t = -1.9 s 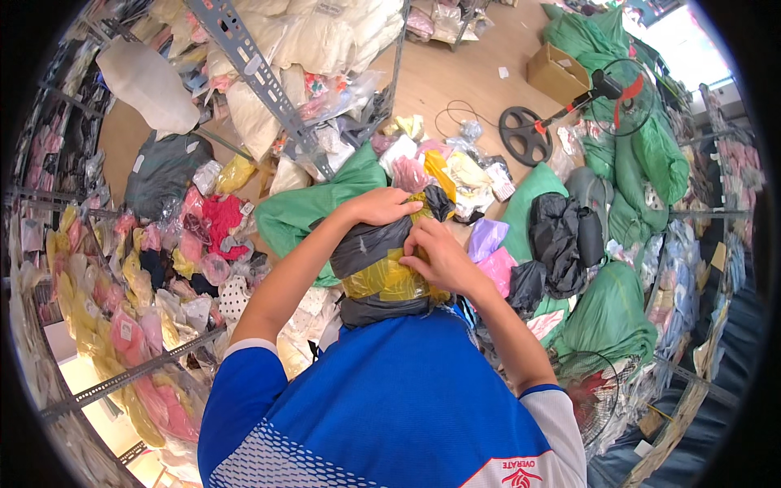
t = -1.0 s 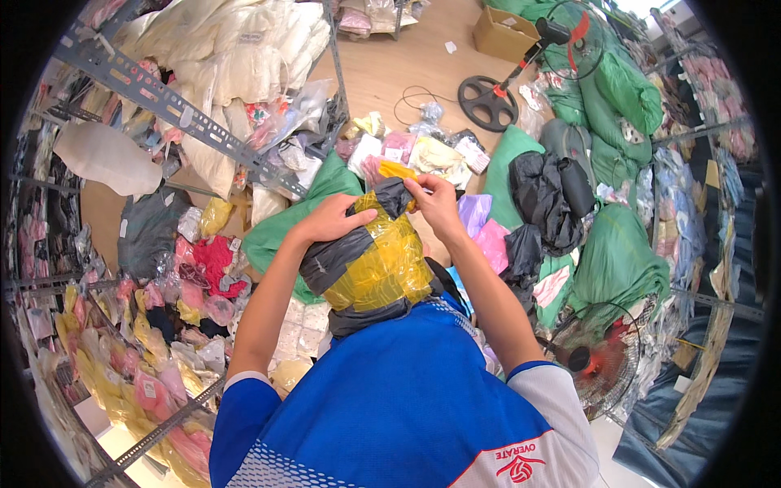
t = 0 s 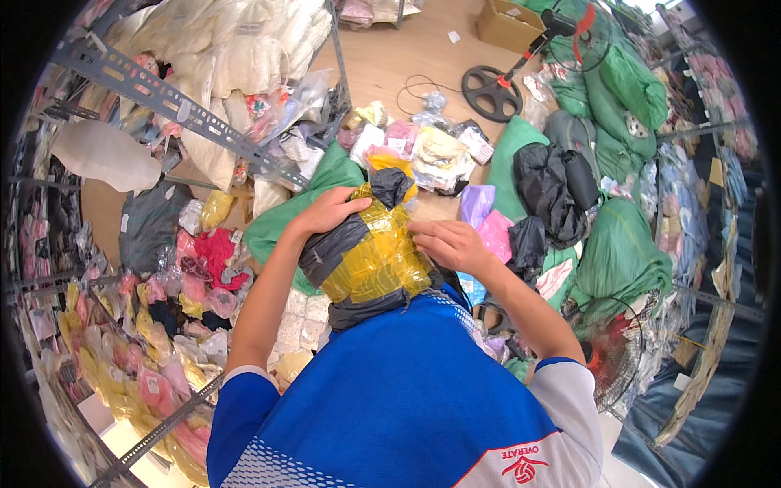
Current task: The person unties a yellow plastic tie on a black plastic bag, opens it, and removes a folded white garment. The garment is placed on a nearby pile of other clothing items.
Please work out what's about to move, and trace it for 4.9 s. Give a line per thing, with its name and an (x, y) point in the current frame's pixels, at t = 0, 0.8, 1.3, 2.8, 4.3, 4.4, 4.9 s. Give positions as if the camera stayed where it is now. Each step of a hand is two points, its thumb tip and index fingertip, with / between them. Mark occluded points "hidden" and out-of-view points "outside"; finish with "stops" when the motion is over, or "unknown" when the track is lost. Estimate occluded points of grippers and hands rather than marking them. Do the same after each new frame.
yellow plastic tape strip: (393, 245) (393, 245) (393, 245) (383, 248) (384, 237) (423, 214) (511, 204)
left hand: (369, 201)/(369, 204) (368, 200)/(368, 204) (373, 202)/(372, 206) (382, 203)/(377, 206) (386, 201)/(379, 206) (382, 201)/(378, 205) (364, 203)/(365, 201)
right hand: (425, 249)/(416, 238) (416, 241)/(416, 235) (409, 254)/(412, 245) (389, 261)/(390, 253) (393, 223)/(397, 224) (435, 197)/(434, 200) (541, 198)/(528, 191)

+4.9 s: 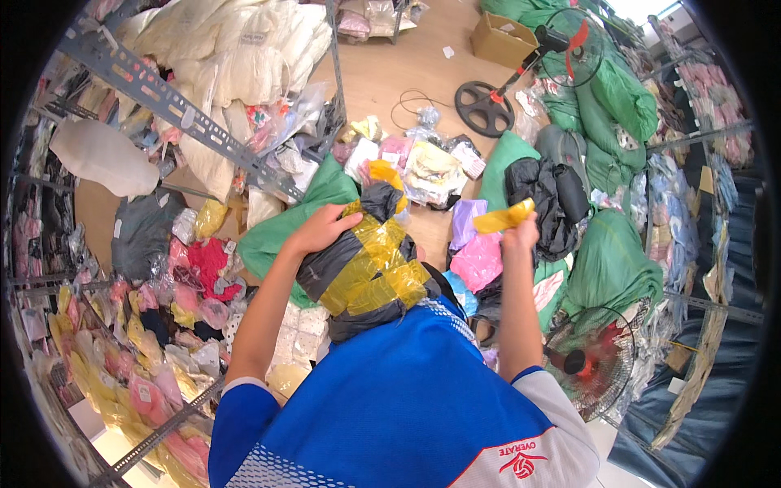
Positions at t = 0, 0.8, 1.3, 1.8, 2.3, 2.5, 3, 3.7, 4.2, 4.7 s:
black plastic bag with yellow tape bands: (365, 268) (364, 264) (362, 266) (368, 265) (364, 267) (360, 268) (357, 268) (353, 260) (354, 250) (356, 247)
yellow plastic tape strip: (503, 217) (394, 178) (380, 174) (392, 174) (382, 183) stops
left hand: (362, 216)/(363, 214) (364, 211)/(355, 217) (361, 209)/(358, 211) (368, 210)/(360, 213) (361, 210)/(354, 218) (374, 207)/(361, 220) (368, 205)/(356, 215) (373, 207)/(355, 221) (363, 205)/(349, 221) (370, 203)/(355, 216)
right hand: (533, 211)/(519, 205) (418, 176)/(403, 168) (417, 188)/(395, 173) (455, 167)/(417, 157) (456, 184)/(438, 173) (383, 266)/(379, 251) (401, 270)/(392, 251) (367, 298)/(365, 291) (359, 297)/(355, 287) (362, 292)/(357, 288)

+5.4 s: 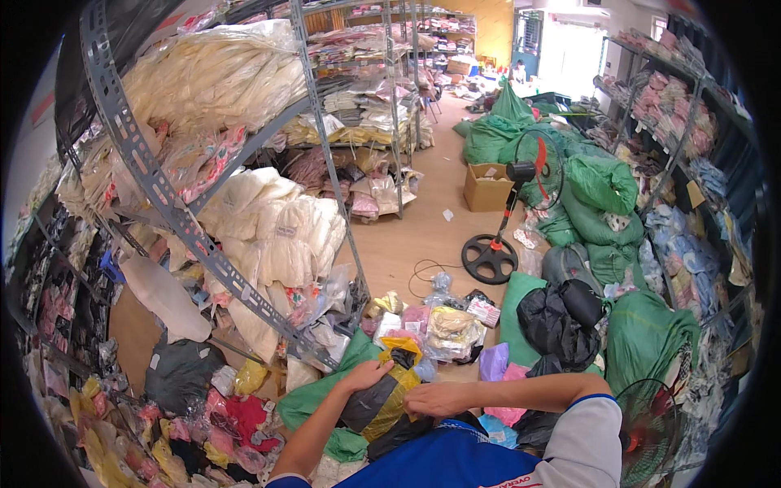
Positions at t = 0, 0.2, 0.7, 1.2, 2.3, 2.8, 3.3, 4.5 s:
black plastic bag with yellow tape bands: (384, 400) (393, 401) (433, 384) (462, 378) (473, 373) (475, 378) (479, 379) (481, 380)
yellow plastic tape strip: (402, 345) (402, 345) (402, 345) (493, 364) (473, 348) (481, 355) (470, 336) (473, 329)
left hand: (393, 362)/(382, 373) (400, 361)/(388, 373) (439, 340)/(425, 352) (460, 335)/(446, 347) (475, 332)/(458, 346) (478, 338)/(460, 345) (490, 354)/(468, 346) (492, 360)/(470, 344)
right hand: (416, 418)/(415, 412) (422, 416)/(421, 403) (455, 388)/(461, 381) (509, 343)/(512, 342) (500, 352)/(503, 351) (499, 343)/(496, 342) (493, 347)/(495, 345) (492, 337)/(494, 337)

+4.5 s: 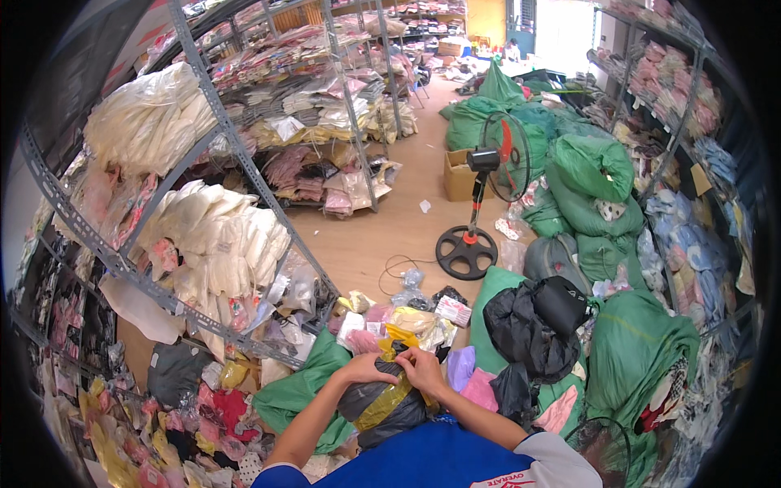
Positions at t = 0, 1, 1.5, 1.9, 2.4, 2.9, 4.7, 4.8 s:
yellow plastic tape strip: (400, 343) (402, 342) (406, 339) (409, 357) (419, 375) (416, 367) (404, 356) (404, 356)
left hand: (397, 383)/(387, 360) (402, 384)/(391, 361) (405, 384)/(391, 363) (400, 372)/(389, 361) (392, 379)/(383, 362) (394, 383)/(384, 365) (394, 362)/(390, 362) (394, 362)/(390, 362)
right hand: (398, 360)/(403, 359) (396, 357)/(400, 352) (409, 346)/(410, 348) (420, 351)/(419, 354) (415, 374)/(424, 376) (426, 360)/(432, 364) (405, 361)/(413, 354) (404, 367)/(412, 359)

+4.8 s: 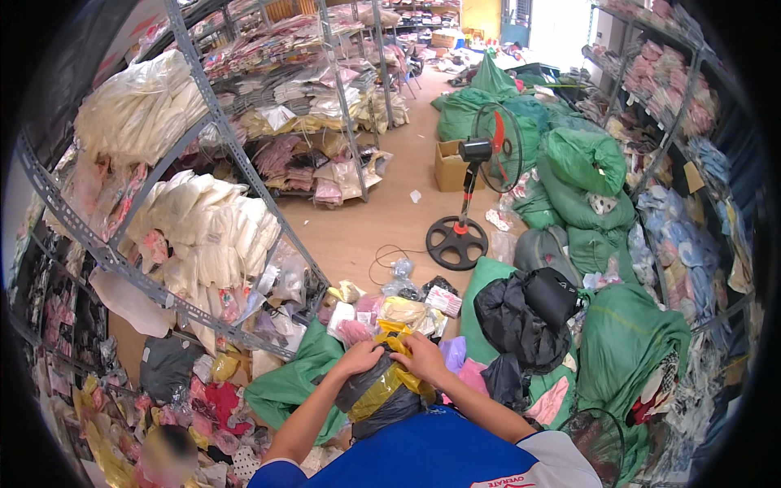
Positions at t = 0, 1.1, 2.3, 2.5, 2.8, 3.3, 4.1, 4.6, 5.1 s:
black plastic bag with yellow tape bands: (383, 392) (387, 386) (363, 386) (368, 384) (367, 390) (367, 389) (382, 345) (405, 363) (394, 383)
yellow plastic tape strip: (395, 342) (397, 347) (367, 346) (372, 342) (372, 353) (370, 348) (358, 326) (390, 343) (392, 361)
left hand: (386, 348)/(382, 348) (390, 343)/(382, 343) (340, 343)/(339, 354) (344, 340)/(342, 352) (343, 344)/(344, 355) (343, 345)/(342, 357) (348, 341)/(316, 324) (357, 348)/(361, 350) (363, 356)/(365, 365)
right hand: (396, 352)/(404, 344) (406, 340)/(400, 337) (404, 353)/(406, 353) (413, 344)/(413, 345) (442, 330)/(437, 336) (410, 362)/(415, 362) (400, 333)/(399, 332) (420, 345)/(423, 340) (422, 361)/(423, 358)

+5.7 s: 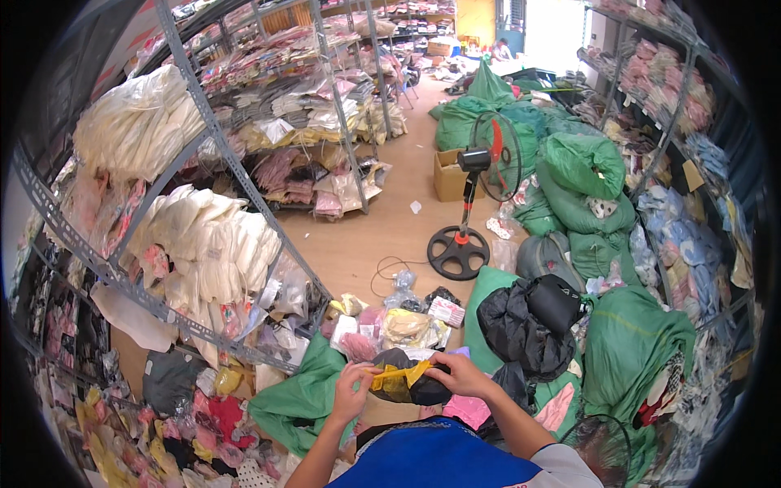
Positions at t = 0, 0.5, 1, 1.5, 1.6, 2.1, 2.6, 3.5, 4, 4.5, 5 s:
black plastic bag with yellow tape bands: (410, 378) (414, 390) (422, 386) (419, 384) (419, 384) (418, 363) (417, 379) (408, 389) (412, 383) (416, 375) (418, 389)
yellow plastic tape strip: (400, 373) (399, 374) (404, 354) (407, 349) (407, 350) (424, 322) (410, 345) (389, 368) (403, 357) (423, 344) (440, 362)
left hand: (370, 375)/(375, 376) (374, 380)/(370, 375) (420, 390)/(412, 379) (412, 384)/(408, 382) (410, 380)/(406, 380) (395, 358)/(390, 363) (423, 397)/(419, 379) (444, 418)/(438, 415) (439, 406)/(435, 401) (418, 375)/(405, 371) (425, 403)/(418, 398)
right hand: (427, 374)/(429, 368) (420, 379)/(424, 375) (418, 365)/(425, 368) (416, 366)/(421, 367) (419, 363)/(425, 365) (438, 337)/(436, 340) (428, 353)/(420, 352) (404, 377)/(402, 367) (418, 372)/(420, 365) (427, 367)/(431, 360) (437, 378)/(440, 363)

